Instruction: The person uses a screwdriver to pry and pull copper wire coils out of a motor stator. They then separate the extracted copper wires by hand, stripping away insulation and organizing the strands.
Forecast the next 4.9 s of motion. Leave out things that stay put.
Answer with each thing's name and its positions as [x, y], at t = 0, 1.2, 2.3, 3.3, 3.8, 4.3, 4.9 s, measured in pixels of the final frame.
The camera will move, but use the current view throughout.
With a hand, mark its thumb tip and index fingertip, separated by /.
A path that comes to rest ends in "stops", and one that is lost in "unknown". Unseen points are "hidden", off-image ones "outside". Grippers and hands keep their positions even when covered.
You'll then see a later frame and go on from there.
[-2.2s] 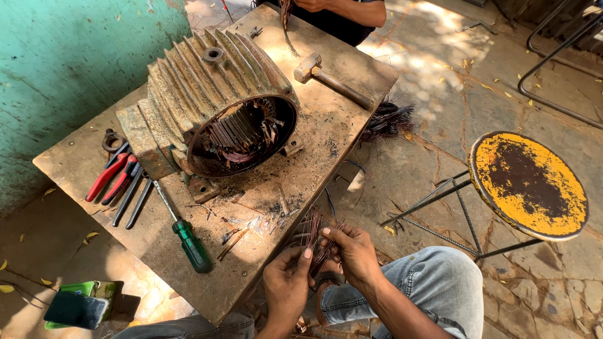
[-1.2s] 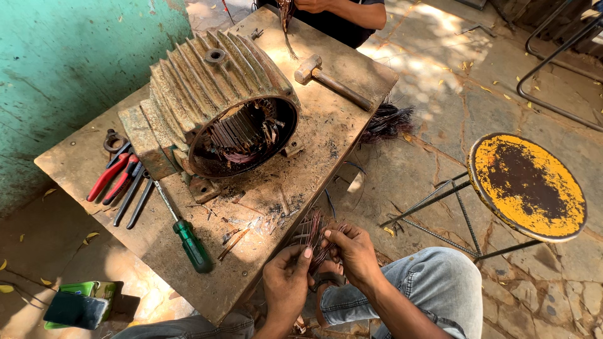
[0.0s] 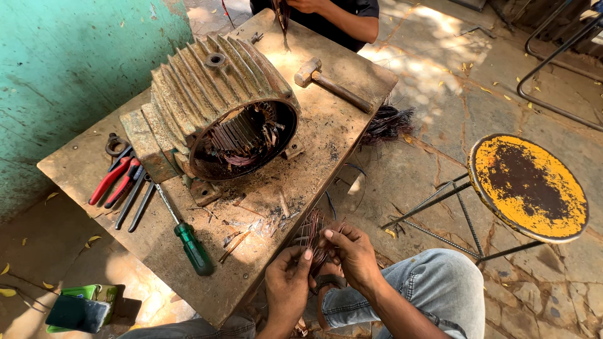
dark copper wire coil bundle: [316, 243] [316, 245] [340, 252] [341, 247] [341, 243] [322, 234] [307, 253]
left hand: [309, 252]/[311, 254] [310, 252]/[311, 253] [337, 264]/[332, 272] [342, 279]/[320, 270] [321, 253]/[312, 274] [298, 241]/[301, 266] [304, 245]/[298, 268]
right hand: [328, 233]/[326, 235] [329, 231]/[322, 233] [358, 210]/[348, 225] [393, 198]/[383, 208] [390, 199]/[379, 208] [379, 202]/[344, 221] [309, 259]/[310, 241]

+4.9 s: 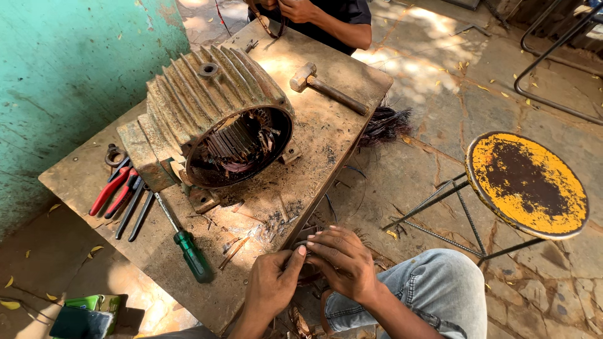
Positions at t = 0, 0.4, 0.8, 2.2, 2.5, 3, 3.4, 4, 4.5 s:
dark copper wire coil bundle: [307, 256] [309, 263] [305, 272] [301, 278] [302, 282] [302, 273] [296, 258] [293, 265] [292, 263]
left hand: [304, 249]/[299, 271] [309, 257]/[296, 283] [304, 260]/[293, 276] [293, 262]/[277, 277] [292, 270]/[273, 287] [283, 264]/[255, 286] [276, 253]/[258, 277] [265, 247]/[253, 268] [275, 253]/[256, 276]
right hand: [309, 262]/[309, 245] [315, 258]/[308, 248] [311, 263]/[309, 250] [318, 285]/[306, 264] [344, 279]/[310, 284] [331, 242]/[327, 265] [322, 250]/[327, 235] [324, 268]/[319, 250] [327, 239]/[326, 240]

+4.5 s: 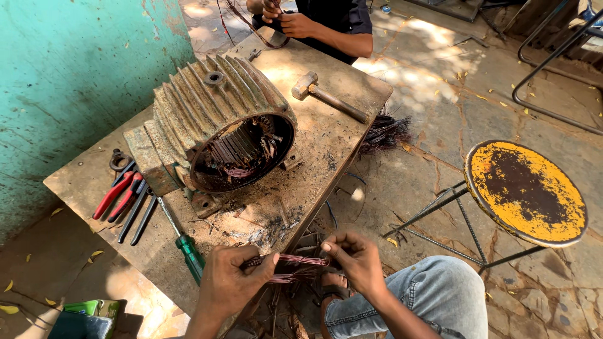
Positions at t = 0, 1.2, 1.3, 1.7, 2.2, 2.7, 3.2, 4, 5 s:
dark copper wire coil bundle: [292, 267] [283, 271] [281, 273] [282, 262] [272, 273] [268, 268] [269, 276] [269, 257] [311, 283]
left hand: [275, 257]/[256, 279] [256, 253]/[234, 276] [255, 256]/[233, 277] [249, 247]/[226, 276] [242, 257]/[215, 279] [237, 243]/[211, 271] [243, 260]/[220, 277] [248, 255]/[232, 260] [303, 267]/[307, 296]
right hand: [326, 245]/[325, 246] [320, 255]/[314, 266] [319, 255]/[313, 264] [317, 261]/[337, 225] [314, 273]/[314, 284] [316, 272]/[319, 249] [318, 268]/[315, 287] [340, 240]/[337, 258] [326, 281]/[320, 271]

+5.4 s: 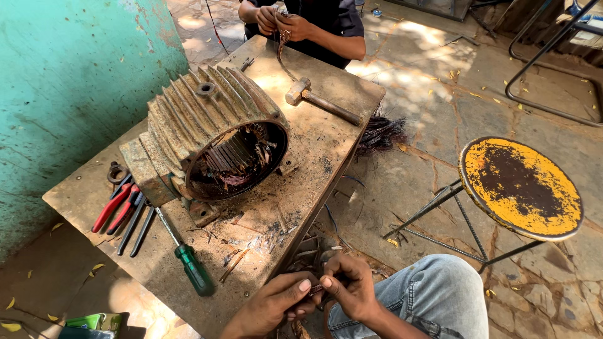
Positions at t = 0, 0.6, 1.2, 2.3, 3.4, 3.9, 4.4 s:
dark copper wire coil bundle: [316, 289] [331, 282] [333, 280] [346, 253] [365, 167] stops
left hand: [307, 280]/[318, 296] [319, 285]/[322, 304] [323, 286]/[324, 304] [295, 262]/[288, 249] [289, 266]/[287, 254] [271, 260]/[270, 250] [182, 236]/[181, 228]
right hand: [324, 278]/[332, 281] [344, 262]/[343, 271] [344, 262]/[344, 270] [351, 240]/[349, 239] [403, 144]/[417, 130] [269, 198]/[272, 195] [258, 184]/[258, 189]

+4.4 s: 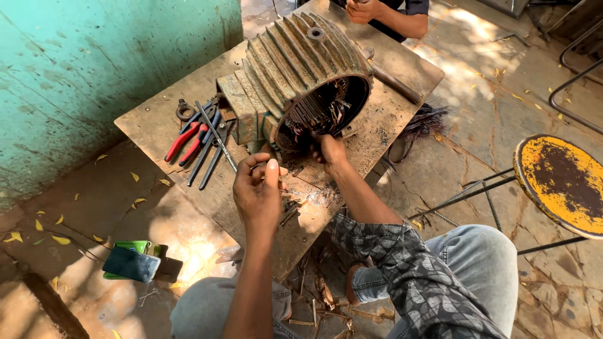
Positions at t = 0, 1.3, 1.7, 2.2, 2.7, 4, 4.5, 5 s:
copper wire coil with pale insulation: [320, 141] [320, 134] [318, 127] [320, 131] [321, 137] [331, 129] stops
left hand: [274, 162]/[269, 156] [342, 86]/[332, 70] [365, 67]/[327, 17] [355, 80]/[334, 27] [349, 76]/[331, 27] [350, 74]/[331, 22] [350, 69]/[332, 23] [347, 72]/[329, 21]
right hand: [314, 136]/[312, 141] [321, 126]/[313, 126] [324, 132]/[316, 124] [337, 115]/[325, 129] [336, 131]/[331, 142] [337, 129]/[335, 129] [335, 129]/[334, 128] [339, 133]/[339, 123]

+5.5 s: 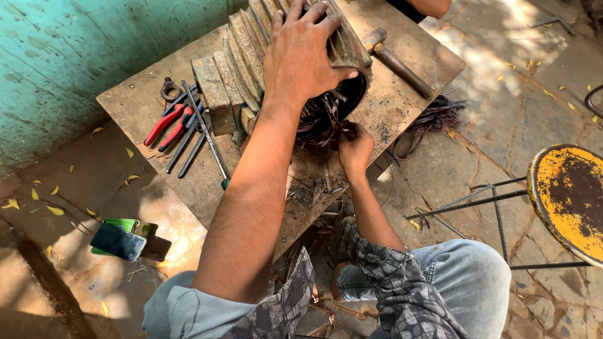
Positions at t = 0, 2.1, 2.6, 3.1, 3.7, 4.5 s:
copper wire coil with pale insulation: [334, 130] [325, 132] [352, 226] [406, 207] [290, 187] [341, 208]
right hand: [339, 128]/[339, 125] [351, 126]/[334, 135] [378, 210]/[371, 229] [470, 232]/[457, 265] [373, 196]/[348, 193] [350, 208]/[345, 203]

